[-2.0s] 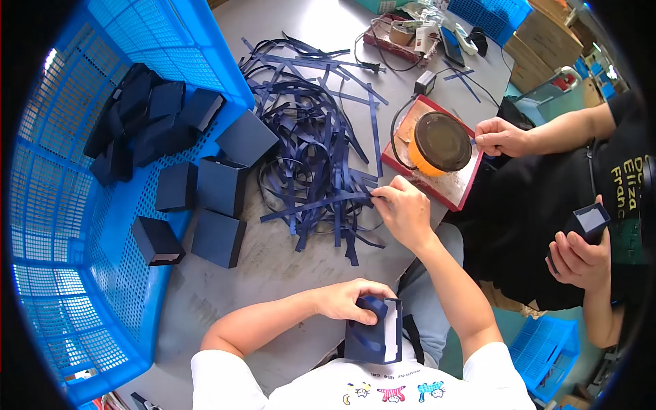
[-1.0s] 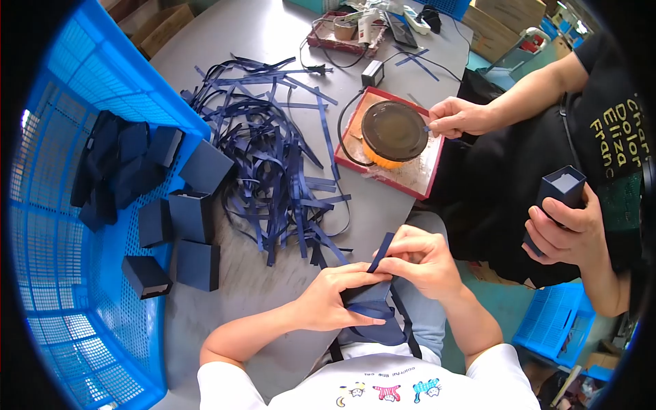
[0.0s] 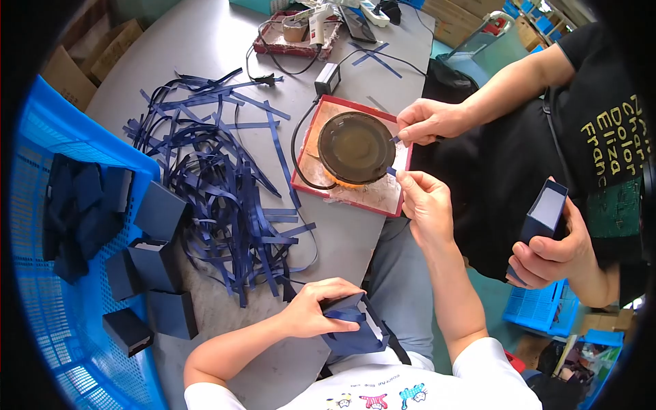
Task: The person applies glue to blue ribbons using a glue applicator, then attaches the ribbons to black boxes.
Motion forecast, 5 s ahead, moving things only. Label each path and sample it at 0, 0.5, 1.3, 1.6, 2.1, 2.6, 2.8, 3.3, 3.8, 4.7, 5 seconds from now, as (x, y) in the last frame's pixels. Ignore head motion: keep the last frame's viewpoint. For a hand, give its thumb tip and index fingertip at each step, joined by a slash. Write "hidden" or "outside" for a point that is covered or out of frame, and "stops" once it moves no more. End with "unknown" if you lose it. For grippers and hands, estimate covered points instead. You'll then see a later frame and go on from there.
dark navy box: (355, 326) (356, 325) (337, 320) (332, 327) (328, 329) (323, 309) (330, 308) (324, 302) (336, 300) (334, 324) (336, 339)
blue ribbon strip: (393, 172) (401, 213) (412, 297) (402, 323) (394, 318) (369, 287) (373, 291) (441, 192) (397, 236) (375, 300) (383, 305)
left hand: (359, 327)/(368, 293) (359, 329)/(368, 294) (333, 322)/(332, 275) (329, 338)/(328, 284) (328, 340)/(326, 286) (318, 311)/(310, 262) (326, 308)/(318, 260) (329, 300)/(324, 266) (341, 298)/(334, 265) (333, 323)/(335, 280) (334, 344)/(336, 297)
right hand: (406, 172)/(402, 178) (393, 167)/(398, 175) (398, 295)/(404, 294) (385, 336)/(391, 330) (377, 328)/(385, 321) (429, 276)/(416, 281) (389, 278)/(379, 285) (449, 198)/(433, 200) (399, 172)/(393, 188) (379, 269)/(389, 283) (362, 317)/(377, 322)

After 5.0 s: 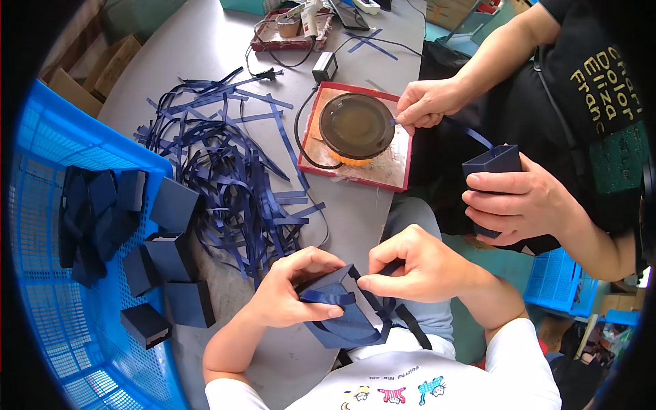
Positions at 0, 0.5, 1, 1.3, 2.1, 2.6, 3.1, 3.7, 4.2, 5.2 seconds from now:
dark navy box: (345, 310) (347, 308) (334, 317) outside hidden hidden hidden hidden hidden hidden
dark navy box: (146, 326) (146, 326) (146, 326) (146, 326) (146, 326) (158, 350) (408, 367) (403, 350) (404, 349) (393, 358)
blue ribbon strip: (390, 270) (381, 271) (381, 266) (330, 391) hidden hidden hidden hidden hidden hidden
left hand: (343, 314)/(344, 267) (344, 314)/(343, 267) (327, 321)/(332, 279) outside/(302, 394) (169, 328)/(143, 348) (184, 366)/(162, 360) (402, 363)/(410, 331) (407, 347)/(413, 332) (409, 346)/(416, 327) (403, 352)/(407, 336)
right hand: (369, 283)/(385, 288) (364, 279)/(379, 277) (408, 223)/(393, 222) (345, 261)/(346, 259) (312, 282)/(318, 281) (314, 279)/(320, 277) (314, 285)/(327, 282) (310, 288)/(325, 285) (311, 286)/(323, 283) (299, 230)/(299, 225)

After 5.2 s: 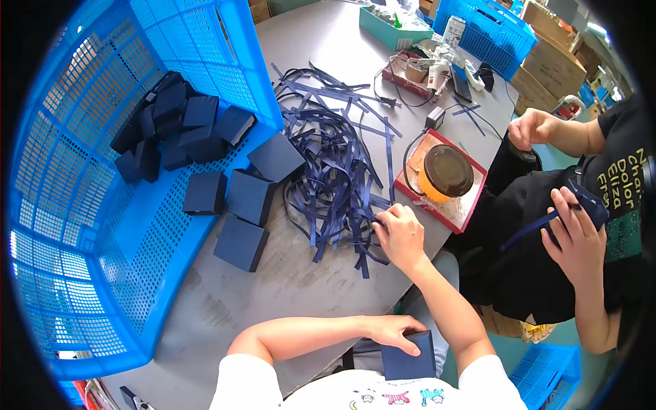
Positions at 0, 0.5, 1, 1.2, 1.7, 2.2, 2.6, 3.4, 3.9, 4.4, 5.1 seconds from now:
dark navy box: (409, 358) (408, 357) (413, 355) (423, 350) (437, 322) (432, 315) (432, 315) (427, 273) (423, 276) stops
blue ribbon strip: (369, 217) (400, 248) (408, 272) (421, 261) (475, 237) (471, 186) (475, 191) (483, 204) (468, 193) (468, 223) (463, 286)
left hand: (420, 355)/(422, 347) (419, 355)/(423, 347) (419, 354)/(420, 347) (427, 350)/(432, 339) (431, 325)/(435, 312) (425, 319)/(433, 309) (425, 318)/(432, 308) (423, 273)/(434, 242) (422, 275)/(431, 248) (422, 273)/(431, 246) (416, 279)/(428, 241)
right hand: (384, 223)/(385, 219) (416, 260)/(407, 250) (440, 275)/(433, 263) (459, 248)/(455, 248) (484, 207)/(479, 215) (477, 185)/(476, 195) (477, 191)/(476, 199) (487, 206)/(485, 217) (473, 190)/(473, 200) (475, 201)/(476, 212) (451, 293)/(456, 294)

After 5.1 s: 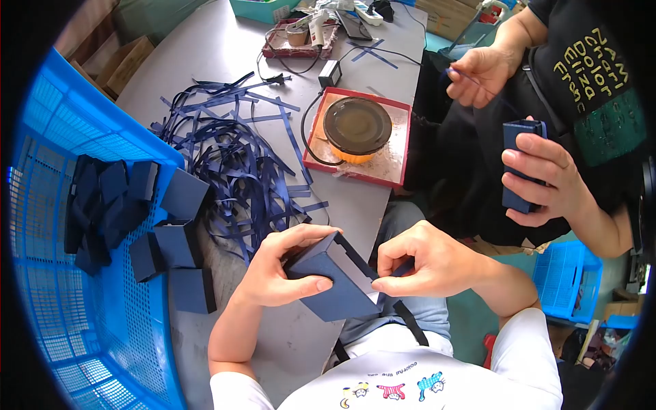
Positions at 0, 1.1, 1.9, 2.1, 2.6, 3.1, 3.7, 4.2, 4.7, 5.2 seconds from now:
dark navy box: (336, 278) (331, 260) (358, 268) (367, 258) (363, 253) (349, 274) (355, 300) (349, 284) (348, 289) (355, 337)
blue ribbon strip: (402, 270) (376, 233) (402, 216) (401, 210) (400, 209) (421, 252) (392, 253) (369, 230) (343, 237) (360, 303)
left hand: (333, 285)/(338, 232) (326, 258)/(321, 220) (360, 266)/(358, 236) (372, 257)/(370, 228) (369, 251)/(367, 224) (348, 271)/(346, 238) (354, 303)/(350, 260) (348, 286)/(341, 248) (317, 291)/(309, 238) (361, 321)/(381, 313)
right hand: (385, 286)/(397, 281) (393, 216)/(382, 225) (404, 147)/(396, 157) (396, 138)/(392, 150) (390, 141)/(392, 152) (385, 221)/(393, 227) (379, 268)/(385, 268) (385, 228)/(379, 198) (383, 297)/(390, 288) (372, 235)/(379, 249)

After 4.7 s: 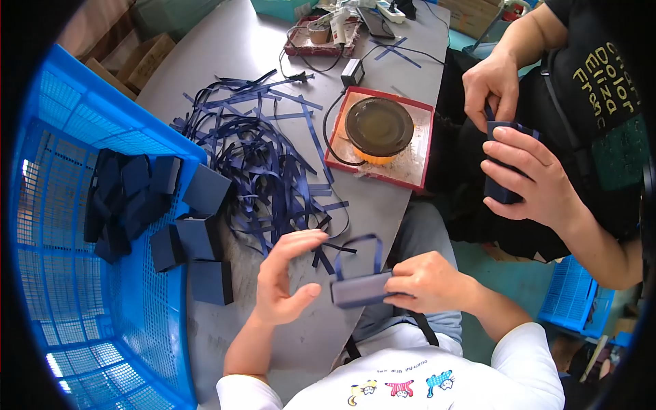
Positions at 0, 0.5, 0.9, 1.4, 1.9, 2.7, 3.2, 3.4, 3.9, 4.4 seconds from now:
dark navy box: (362, 290) (366, 337) (356, 334) (308, 313) (360, 286) (379, 291) (376, 285) (358, 274) (340, 284) (333, 281)
blue ribbon strip: (361, 239) (373, 304) (360, 303) (276, 294) (335, 265) (361, 284) (355, 274) (338, 254) (318, 275) (313, 274)
blue ribbon strip: hidden (321, 210) (320, 210) (336, 240) (376, 232) (424, 180) (429, 193) (427, 212) (399, 270) (389, 269)
left hand: (331, 291)/(325, 239) (373, 321)/(393, 315) (366, 318)/(383, 308) (279, 318)/(326, 243) (357, 283)/(368, 228) (376, 299)/(393, 263) (368, 284)/(385, 251) (353, 268)/(357, 231) (334, 289)/(337, 240) (329, 288)/(332, 239)
right hand: (395, 300)/(403, 291) (389, 239)/(395, 252) (338, 196)/(347, 195) (368, 261)/(367, 256) (383, 222)/(378, 229) (412, 134)/(414, 149) (423, 148)/(428, 163) (423, 173)/(430, 190) (384, 286)/(397, 286) (378, 283)/(391, 281)

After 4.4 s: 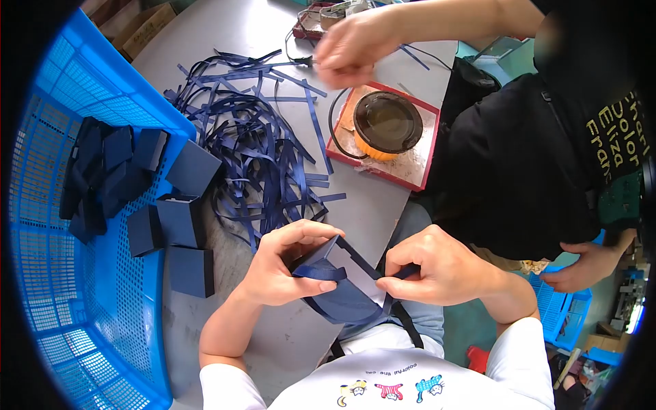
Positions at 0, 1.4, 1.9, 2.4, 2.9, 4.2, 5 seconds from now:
dark navy box: (341, 282) (363, 330) (385, 342) (379, 330) (368, 322) (380, 276) (388, 249)
blue ribbon strip: (319, 273) (350, 315) (382, 324) (369, 313) hidden (371, 258) (380, 234)
blue ribbon strip: (407, 272) hidden hidden hidden hidden (447, 226) (429, 202)
left hand: (336, 289)/(342, 236) (362, 322)/(369, 291) (391, 334)/(401, 306) (382, 322)/(391, 295) (366, 313)/(369, 276) (384, 272)/(387, 240) (391, 246)/(393, 218)
right hand: (389, 285)/(401, 284) (472, 275)/(468, 285) (447, 339)/(451, 333) (460, 343)/(459, 337) (436, 301)/(413, 308) (450, 161)/(441, 174) (421, 140)/(420, 153)

